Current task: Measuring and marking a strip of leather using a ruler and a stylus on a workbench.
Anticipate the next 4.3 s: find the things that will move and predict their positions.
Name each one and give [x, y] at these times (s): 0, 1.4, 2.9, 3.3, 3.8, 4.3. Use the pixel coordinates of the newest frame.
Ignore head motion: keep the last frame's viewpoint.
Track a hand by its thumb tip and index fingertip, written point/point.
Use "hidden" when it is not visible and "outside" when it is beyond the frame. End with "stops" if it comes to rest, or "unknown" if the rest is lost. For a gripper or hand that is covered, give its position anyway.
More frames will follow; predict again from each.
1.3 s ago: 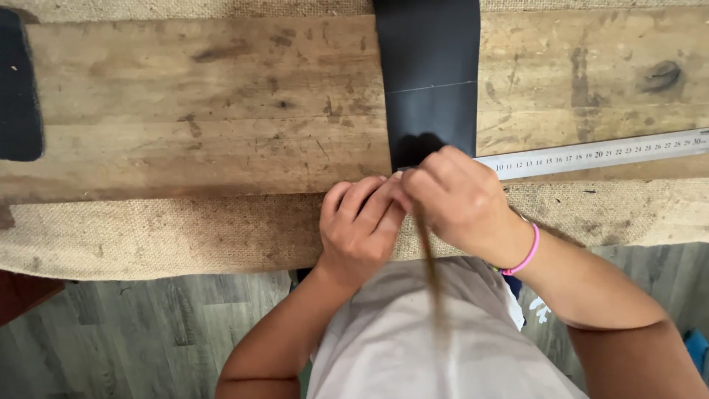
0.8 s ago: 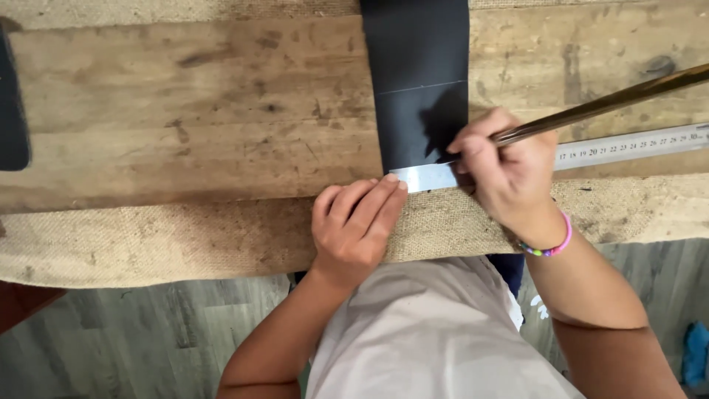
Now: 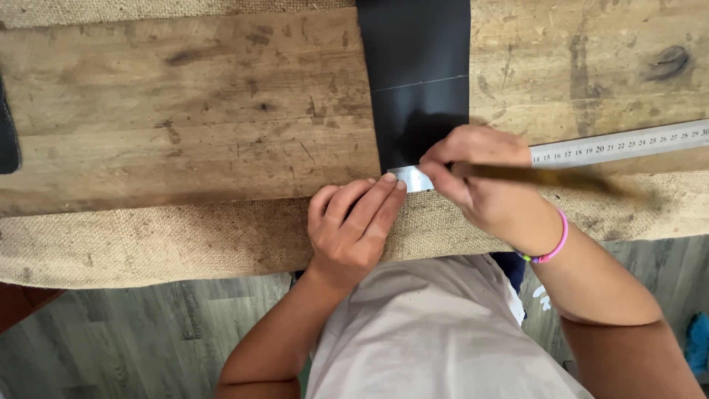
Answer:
long brown stylus with metal tip: [543, 177] [576, 141] [512, 254] [579, 137] [576, 146] [614, 121]
right hand: [420, 158]/[428, 159] [458, 148]/[453, 152] [426, 181]/[441, 180] [442, 151]/[436, 156] [433, 157]/[436, 161] [506, 134]/[487, 145]

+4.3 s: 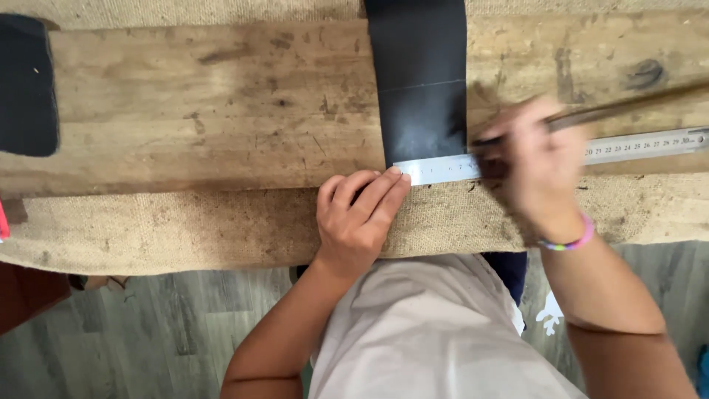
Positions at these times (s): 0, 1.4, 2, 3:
long brown stylus with metal tip: [593, 113] [597, 131] [598, 130] [582, 131]
right hand: [498, 126]/[482, 139] [475, 130]/[477, 146] [475, 129]/[476, 144] [482, 135]/[485, 156]

